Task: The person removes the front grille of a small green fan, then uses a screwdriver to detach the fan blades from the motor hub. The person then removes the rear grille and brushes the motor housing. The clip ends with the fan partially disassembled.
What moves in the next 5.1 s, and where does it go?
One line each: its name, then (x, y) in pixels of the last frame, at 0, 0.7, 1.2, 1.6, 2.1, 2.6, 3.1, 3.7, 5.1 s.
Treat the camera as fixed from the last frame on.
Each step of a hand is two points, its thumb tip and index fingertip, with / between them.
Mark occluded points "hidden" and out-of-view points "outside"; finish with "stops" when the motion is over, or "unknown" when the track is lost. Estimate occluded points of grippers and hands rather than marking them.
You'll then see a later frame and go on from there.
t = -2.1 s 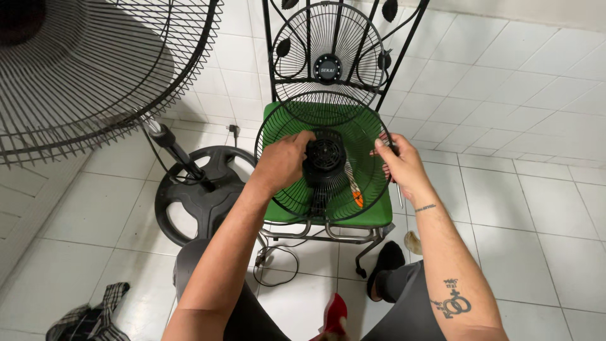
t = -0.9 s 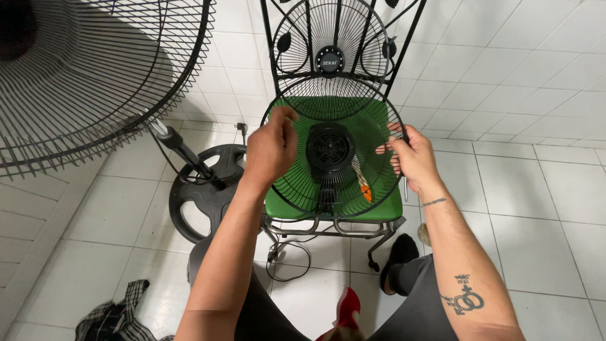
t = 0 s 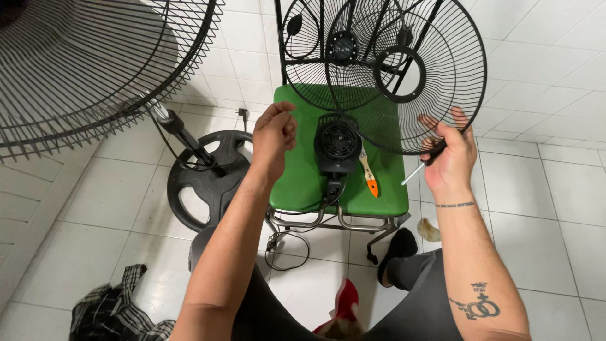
black wire rear fan grille: (404, 75) (356, 95) (342, 138) (340, 144) (340, 139) (330, 110) (299, 57) (281, 51) (288, 56)
black-handled screwdriver: (424, 162) (428, 170) (427, 187) (431, 197) (422, 191) (416, 170) (422, 163) (430, 154) (407, 128)
paintbrush with orange-tipped handle: (367, 171) (367, 171) (367, 171) (367, 171) (367, 171) (367, 171) (369, 161) (382, 134) (377, 119)
left hand: (286, 110)/(294, 107) (282, 115)/(295, 122) (277, 129)/(286, 141) (278, 131)/(285, 142) (276, 112)/(284, 127) (267, 122)/(283, 138) (255, 109)/(273, 114) (252, 107)/(269, 109) (255, 113)/(272, 116)
right hand: (444, 126)/(454, 108) (449, 119)/(426, 113) (409, 144)/(400, 141) (400, 155)/(395, 163) (405, 155)/(397, 147) (431, 122)/(409, 117) (368, 170)/(380, 162) (402, 143)/(411, 126) (384, 109)/(386, 104)

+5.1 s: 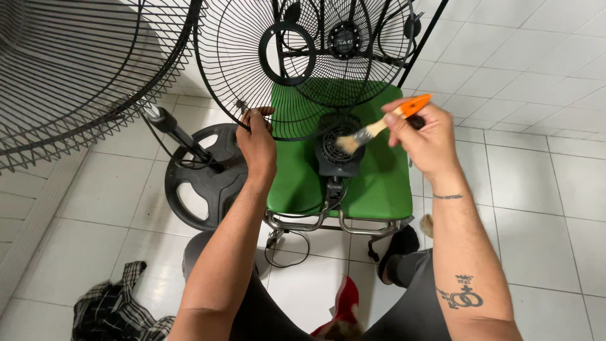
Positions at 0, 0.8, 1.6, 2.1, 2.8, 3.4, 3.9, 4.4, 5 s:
black wire rear fan grille: (288, 50) (264, 54) (269, 57) (268, 55) (257, 54) (260, 52) (265, 54) stops
black-handled screwdriver: (415, 131) (421, 137) (399, 169) (439, 142) (405, 125) (381, 113) (407, 102) (408, 102) (418, 111)
paintbrush with orange-tipped handle: (383, 123) (396, 130) (360, 169) (405, 129) (323, 126) (344, 123) (378, 123) (370, 107) (374, 109)
right hand: (390, 110)/(392, 104) (397, 124)/(399, 119) (371, 165)/(370, 160) (407, 128)/(409, 122) (325, 121)/(331, 121) (354, 115)/(356, 111) (381, 100)/(389, 106) (380, 89)/(379, 94) (386, 90)/(385, 92)

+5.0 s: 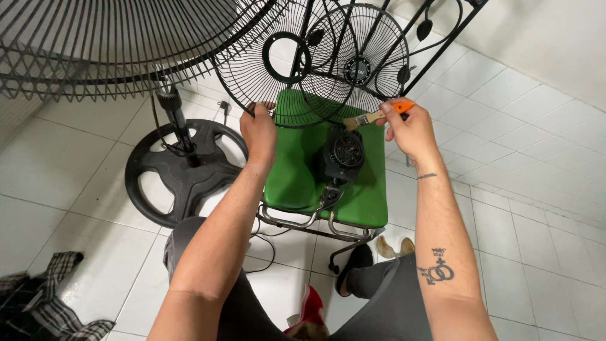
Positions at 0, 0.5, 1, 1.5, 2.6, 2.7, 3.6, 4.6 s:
black wire rear fan grille: (287, 56) (289, 59) (291, 63) (291, 65) (289, 62) (288, 63) (293, 67) (300, 70)
black-handled screwdriver: (405, 128) (417, 170) hidden hidden hidden hidden (425, 177) hidden
paintbrush with orange-tipped handle: (378, 116) (386, 168) (360, 168) (365, 174) (358, 169) (365, 171) (398, 166) (357, 188)
left hand: (259, 106)/(272, 109) (261, 106)/(274, 109) (261, 108)/(274, 112) (262, 110)/(274, 113) (260, 110)/(272, 114) (260, 110)/(274, 115) (265, 113)/(278, 118) (272, 114)/(284, 118)
right hand: (383, 106)/(381, 109) (393, 167)/(387, 162) (359, 182)/(362, 168) (364, 185)/(366, 171) (354, 186)/(354, 170) (369, 177)/(369, 167) (404, 163)/(398, 159) (355, 201)/(353, 186)

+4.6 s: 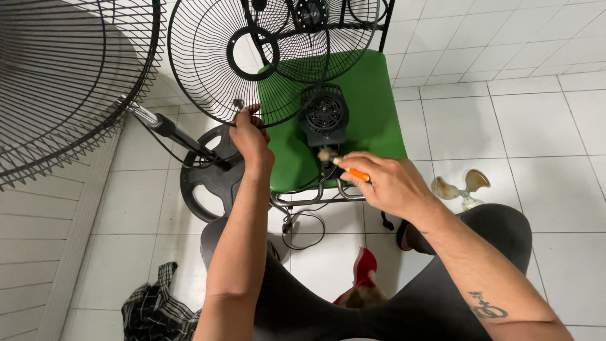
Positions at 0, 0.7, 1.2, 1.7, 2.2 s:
paintbrush with orange-tipped handle: (344, 165) (352, 166) (337, 167) (313, 184) (323, 178)
right hand: (345, 180)/(339, 164) (349, 162)/(353, 161) (338, 176)/(341, 165) (316, 200)/(308, 187) (322, 196)/(315, 181)

